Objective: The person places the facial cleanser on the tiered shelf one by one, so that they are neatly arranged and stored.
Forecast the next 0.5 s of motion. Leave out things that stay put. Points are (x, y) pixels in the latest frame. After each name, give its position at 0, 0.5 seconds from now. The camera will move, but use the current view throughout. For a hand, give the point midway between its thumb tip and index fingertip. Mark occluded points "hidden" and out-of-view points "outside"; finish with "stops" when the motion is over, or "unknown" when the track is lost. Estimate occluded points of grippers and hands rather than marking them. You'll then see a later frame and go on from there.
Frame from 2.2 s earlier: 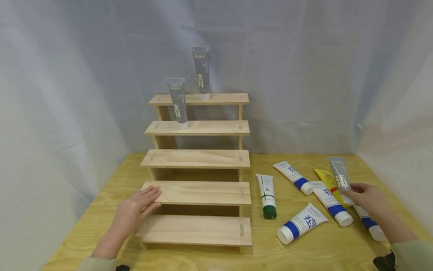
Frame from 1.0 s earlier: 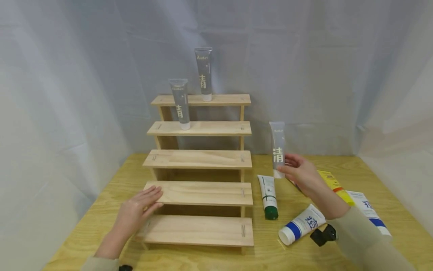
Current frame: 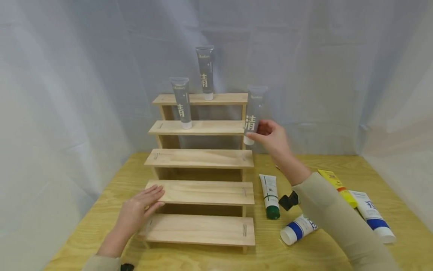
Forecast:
gray cleanser tube: (254, 114) (239, 102)
right hand: (242, 129) (230, 119)

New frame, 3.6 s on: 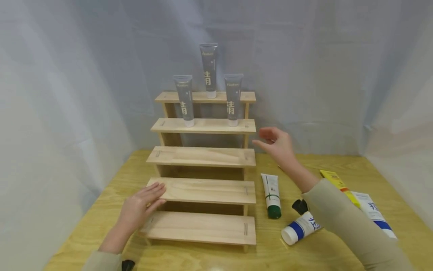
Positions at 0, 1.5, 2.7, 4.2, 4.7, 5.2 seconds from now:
white tube with green cap: (272, 196) (272, 196) (269, 195) (277, 160) (262, 152) (245, 144)
right hand: (248, 137) (266, 191) (259, 195) (272, 166) unknown

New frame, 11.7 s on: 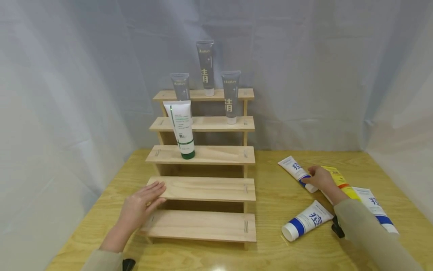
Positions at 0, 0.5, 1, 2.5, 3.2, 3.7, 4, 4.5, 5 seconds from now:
white and blue cleanser tube: hidden hidden hidden (285, 152) (267, 144) (253, 136) (246, 130) (241, 128) (235, 129)

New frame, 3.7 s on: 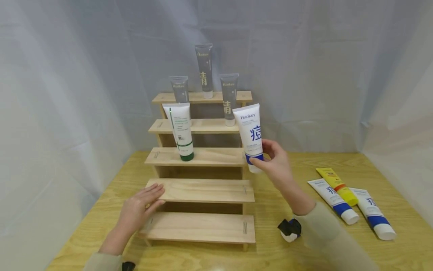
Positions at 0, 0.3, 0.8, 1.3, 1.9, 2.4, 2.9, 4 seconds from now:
white and blue cleanser tube: (251, 137) (245, 132) (240, 130) (234, 131) (228, 131) stops
right hand: (247, 150) (239, 145) (231, 141) (225, 142) (221, 142) (221, 141) (229, 144) (279, 171)

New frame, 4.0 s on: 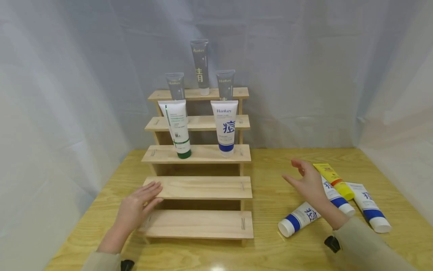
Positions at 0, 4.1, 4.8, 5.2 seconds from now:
white and blue cleanser tube: (334, 196) (305, 180) (289, 177) (280, 175)
right hand: (276, 167) (301, 192) (283, 189) (273, 186)

